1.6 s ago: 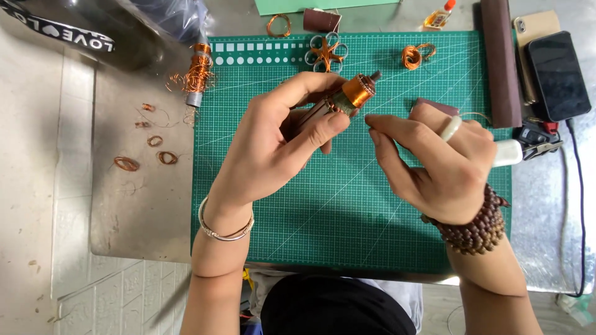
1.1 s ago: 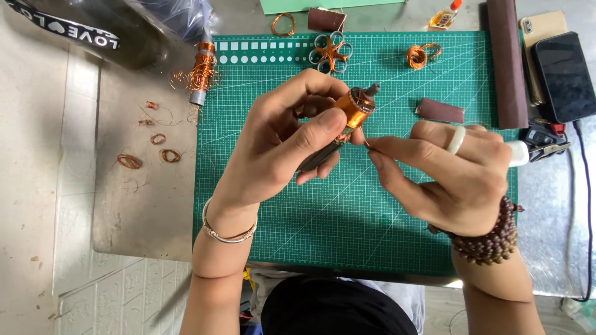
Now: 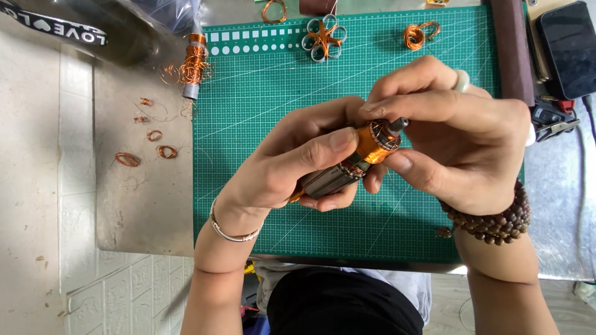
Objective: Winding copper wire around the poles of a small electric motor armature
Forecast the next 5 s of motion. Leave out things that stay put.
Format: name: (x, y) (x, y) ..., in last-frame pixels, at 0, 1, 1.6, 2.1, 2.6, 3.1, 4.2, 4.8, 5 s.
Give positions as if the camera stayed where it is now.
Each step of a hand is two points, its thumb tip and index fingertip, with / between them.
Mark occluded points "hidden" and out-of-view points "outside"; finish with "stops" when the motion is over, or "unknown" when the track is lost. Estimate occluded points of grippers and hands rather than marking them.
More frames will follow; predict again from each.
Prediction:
small motor armature with copper winding: (354, 162) (361, 172) (369, 151) (367, 155) (367, 166) (369, 168) (354, 123) stops
thin copper wire strand: hidden hidden hidden (460, 72) (446, 62) (422, 87) (403, 120) (400, 118) (405, 120)
left hand: (348, 138)/(381, 144) (358, 149)/(377, 158) (372, 147)/(369, 148) (377, 169)/(369, 151) (380, 183)/(379, 145) (386, 186)/(379, 152) (344, 125)/(361, 103) (346, 134)/(357, 116) (352, 133)/(361, 113)
right hand: (391, 153)/(381, 107) (397, 164)/(375, 121) (384, 151)/(379, 114) (390, 151)/(386, 129) (394, 173)/(393, 149) (394, 169)/(403, 153) (389, 113)/(418, 127) (380, 136)/(423, 131) (384, 133)/(427, 133)

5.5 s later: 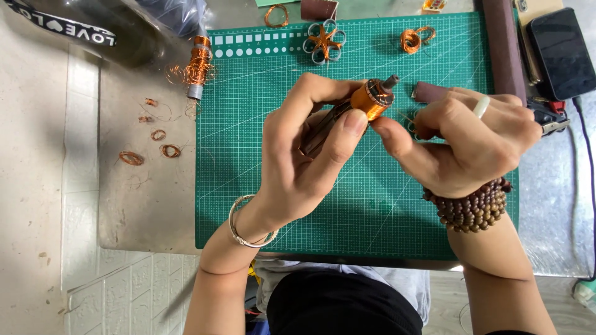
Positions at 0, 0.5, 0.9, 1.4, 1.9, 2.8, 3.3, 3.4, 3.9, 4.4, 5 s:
small motor armature with copper winding: (352, 113) (339, 116) (339, 106) (331, 107) (340, 114) (336, 112) (345, 125) (344, 122) (344, 135) (360, 151) (343, 135)
thin copper wire strand: (402, 117) (398, 112) (386, 104) (380, 101) (379, 99) (375, 98) (408, 112) (410, 110) hidden hidden (389, 95)
left hand: (358, 119)/(363, 98) (360, 125)/(350, 89) (340, 109)/(360, 86) (351, 116)/(362, 92) (332, 118)/(365, 94) (343, 126)/(364, 77) (332, 122)/(360, 97) (334, 122)/(368, 94) (374, 151)/(376, 106) (394, 164)/(366, 125) (372, 151)/(353, 111)
right hand: (385, 124)/(422, 129) (383, 113)/(413, 135) (382, 105)/(412, 138) (379, 104)/(407, 138) (382, 100)/(408, 135) (383, 97)/(408, 134) (384, 97)/(410, 132) (385, 96)/(411, 131) (388, 96)/(404, 122) (387, 95)/(401, 117) (388, 94)/(392, 102)

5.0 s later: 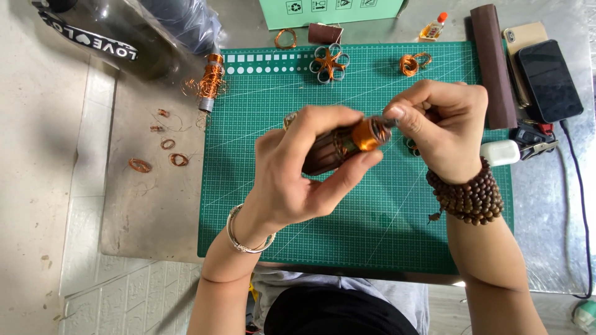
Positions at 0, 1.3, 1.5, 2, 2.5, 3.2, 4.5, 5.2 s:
small motor armature with copper winding: (346, 142) (381, 148) (382, 149) (378, 148) (382, 149) (385, 145) (371, 138) (366, 130)
thin copper wire strand: (387, 111) (459, 91) (461, 91) (442, 86) (447, 86) (452, 88) (483, 102) (406, 126)
left hand: (372, 157)/(356, 121) (373, 150)/(381, 134) (377, 145)/(381, 138) (382, 151)/(379, 146) (385, 153)/(378, 149) (382, 148)/(381, 127) (379, 145)/(385, 127) (371, 134)/(374, 119)
right hand: (387, 109)/(390, 117) (389, 151)/(392, 129) (388, 149)/(394, 131) (389, 152)/(394, 129) (390, 159)/(399, 132) (390, 151)/(395, 126) (397, 142)/(400, 112) (395, 129)/(398, 112)

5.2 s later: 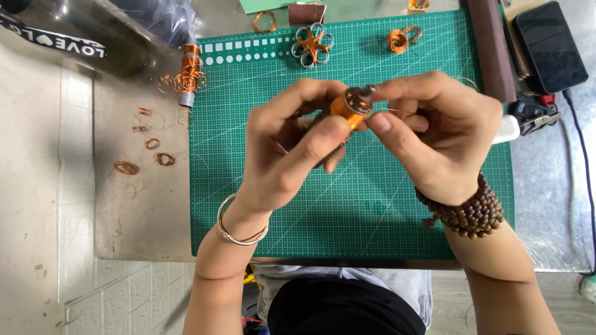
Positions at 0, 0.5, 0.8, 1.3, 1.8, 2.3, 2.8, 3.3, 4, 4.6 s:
small motor armature with copper winding: (339, 118) (319, 87) (335, 107) (346, 135) (349, 144) (317, 105) (321, 109) (308, 100) (339, 110) (336, 115)
thin copper wire strand: (386, 110) (358, 113) (362, 119) (360, 132) (361, 143) (349, 127) (431, 81) (344, 117) (460, 74) (374, 101)
left hand: (342, 123)/(350, 104) (335, 93)/(337, 76) (361, 124)/(353, 88) (370, 153)/(361, 118) (372, 163)/(362, 130) (338, 111)/(342, 102) (347, 116)/(347, 102) (331, 102)/(330, 91) (344, 100)/(349, 106) (337, 102)/(346, 107)
right hand: (375, 114)/(378, 94) (360, 108)/(365, 114) (372, 114)/(377, 113) (375, 127)/(371, 122) (386, 131)/(377, 126) (371, 165)/(373, 161) (348, 129)/(362, 103) (357, 119)/(345, 106) (360, 113)/(385, 80) (383, 104)/(379, 96)

